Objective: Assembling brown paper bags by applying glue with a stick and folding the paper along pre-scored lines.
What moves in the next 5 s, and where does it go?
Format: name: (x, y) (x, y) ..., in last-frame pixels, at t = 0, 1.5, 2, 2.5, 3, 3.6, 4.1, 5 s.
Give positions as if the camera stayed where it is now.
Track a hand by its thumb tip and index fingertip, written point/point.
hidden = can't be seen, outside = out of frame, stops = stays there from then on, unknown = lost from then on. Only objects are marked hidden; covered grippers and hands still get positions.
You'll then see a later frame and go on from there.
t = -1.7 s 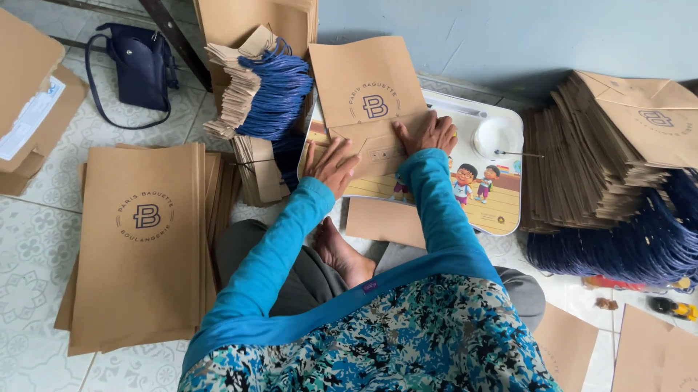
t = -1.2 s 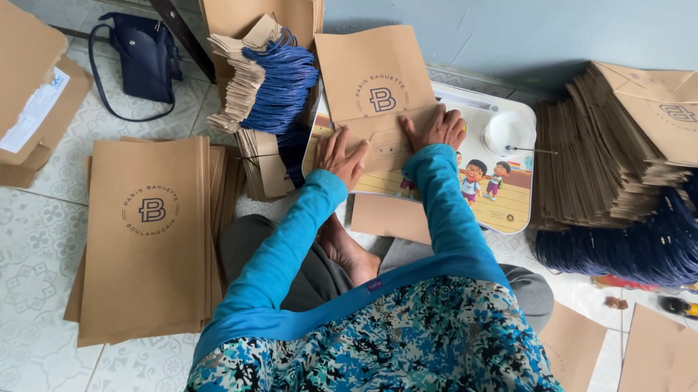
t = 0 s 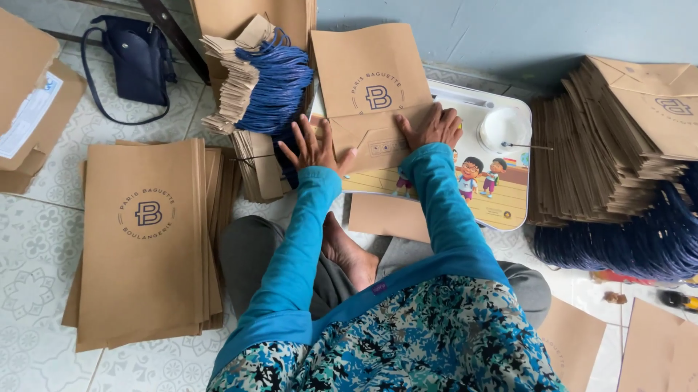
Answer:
brown paper bag with sealed base: (374, 99) (579, 373) (583, 365) (603, 373) stops
brown paper bag with unglued base: (143, 240) (143, 240) (143, 240) (143, 240) (143, 240) (171, 191) (164, 215) (482, 246)
left hand: (352, 151)/(325, 119) (493, 387)/(464, 352) (493, 362)/(472, 331) (492, 342)/(494, 324) (279, 204)/(286, 195) (117, 241)/(101, 231) (117, 266)/(118, 263) (446, 217)/(433, 155)
right hand: (398, 119)/(432, 113) outside outside (548, 336)/(567, 331) (336, 252)/(334, 239) (223, 246)/(241, 215) (219, 252)/(207, 253) (512, 319)/(521, 307)

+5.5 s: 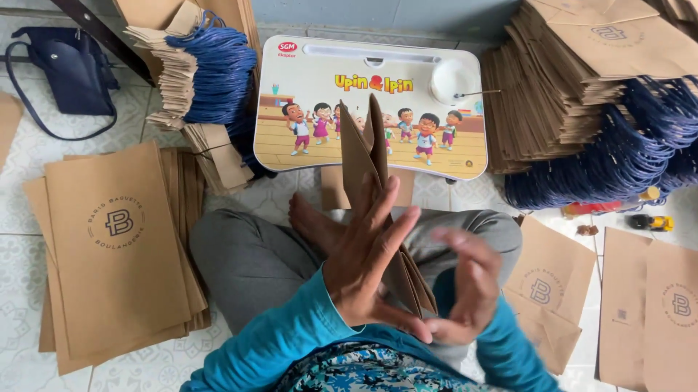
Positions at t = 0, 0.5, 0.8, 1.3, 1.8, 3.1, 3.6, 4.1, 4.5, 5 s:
brown paper bag with unglued base: (382, 218) (369, 237) (365, 232) (359, 221) (401, 220) (364, 194) (366, 195) (357, 195) (366, 205) (354, 202)
left hand: (436, 339)/(417, 210) (425, 305)/(394, 224) (419, 297)/(395, 220) (377, 276)/(357, 246) (382, 286)/(369, 288) (355, 258)/(355, 212) (353, 244)/(353, 240) (338, 236)/(338, 240) (367, 253)/(366, 262) (387, 247)/(386, 250)
right hand: (423, 324)/(471, 265) (414, 316)/(416, 254) (413, 307)/(413, 247) (415, 240)/(407, 221) (466, 283)/(393, 260) (399, 259)/(386, 226) (409, 254)/(390, 242) (413, 249)/(407, 236) (409, 246)/(394, 221) (406, 240)/(405, 233)

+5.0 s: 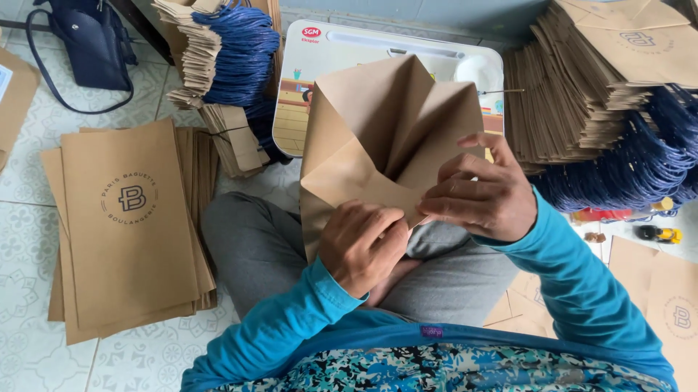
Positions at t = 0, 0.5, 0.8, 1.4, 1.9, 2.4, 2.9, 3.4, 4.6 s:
brown paper bag with unglued base: (387, 163) (398, 182) (419, 223) (407, 224) (412, 184) (380, 187) (436, 188) (428, 180) (429, 172)
left hand: (405, 222)/(405, 224) (321, 169)/(316, 134) (375, 205)/(376, 190) (324, 142)/(325, 98) (485, 300)/(448, 229) (407, 250)/(395, 259) (379, 247)/(370, 254) (372, 189)/(395, 173) (384, 229)/(387, 226)
right hand: (425, 216)/(423, 209) (474, 232)/(462, 227) (425, 185)/(414, 138) (436, 136)/(424, 130) (454, 118)/(436, 108) (445, 277)/(399, 170) (456, 260)/(387, 243) (466, 212)/(427, 167) (406, 240)/(401, 228)

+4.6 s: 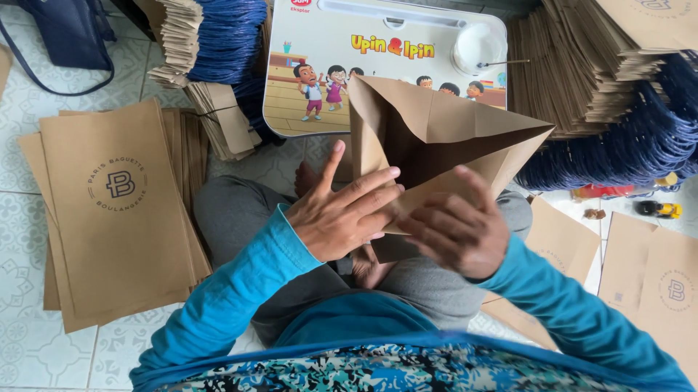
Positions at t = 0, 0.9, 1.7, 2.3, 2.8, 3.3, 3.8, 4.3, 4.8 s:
brown paper bag with unglued base: (431, 158) (401, 153) (386, 151) (416, 222) (418, 233) (359, 146) (373, 74) (374, 66) (372, 68)
left hand: (382, 219)/(385, 215) (382, 204)/(385, 208) (402, 232)/(413, 193) (358, 202)/(357, 194) (322, 232)/(338, 200) (383, 281)/(382, 266) (309, 112)/(308, 71) (312, 101)/(317, 71) (315, 98)/(323, 84)
right hand: (405, 231)/(400, 218) (439, 207)/(426, 188) (461, 207)/(451, 207) (404, 180)/(382, 136) (476, 171)/(452, 54) (482, 130)/(483, 97) (422, 125)/(440, 79) (417, 112)/(428, 82) (418, 107)/(417, 91)

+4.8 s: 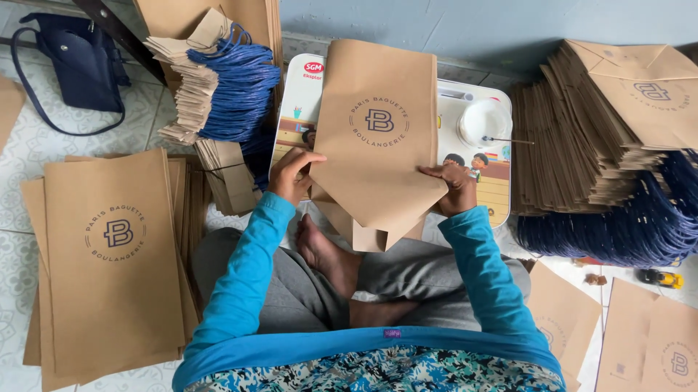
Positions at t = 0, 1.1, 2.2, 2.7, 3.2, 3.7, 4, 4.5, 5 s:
brown paper bag with unglued base: (377, 144) (381, 141) (385, 141) (382, 138) (380, 137) (376, 143) (382, 143) (380, 126) (368, 139)
rectangular brown cardboard insert: (412, 230) (412, 230) (412, 230) (412, 230) (412, 230) (412, 230) (412, 230) (412, 230) (391, 231)
left hand: (319, 167)/(328, 158) (333, 153)/(322, 155) (356, 164)/(351, 134) (362, 161)/(355, 131) (363, 160)/(354, 131) (366, 160)/(353, 133) (378, 160)/(371, 125) (379, 156)/(361, 114) (352, 172)/(342, 133)
right hand: (421, 181)/(420, 167) (426, 157)/(441, 167) (407, 180)/(415, 149) (367, 172)/(367, 141) (390, 191)/(404, 160) (411, 164)/(416, 137) (407, 159)/(399, 120) (426, 135)/(429, 99) (364, 232)/(372, 197)

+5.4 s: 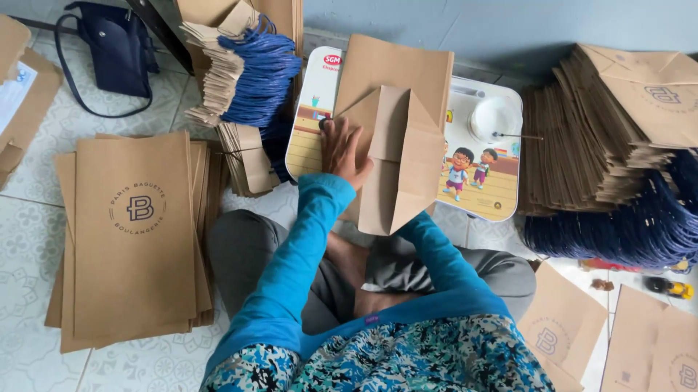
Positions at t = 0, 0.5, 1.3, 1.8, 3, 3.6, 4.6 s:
rectangular brown cardboard insert: (367, 217) (368, 223) (387, 150) (394, 153) stops
left hand: (370, 161)/(361, 127) (357, 148)/(354, 119) (352, 148)/(353, 140) (370, 154)/(363, 130) (367, 155)/(365, 128) (381, 162)/(377, 138) (383, 161)/(385, 141)
right hand: (378, 216)/(381, 185) (394, 247)/(393, 223) (403, 182)/(393, 136) (389, 186)/(378, 144) (381, 190)/(374, 149) (434, 181)/(438, 168) (440, 162)/(446, 145)

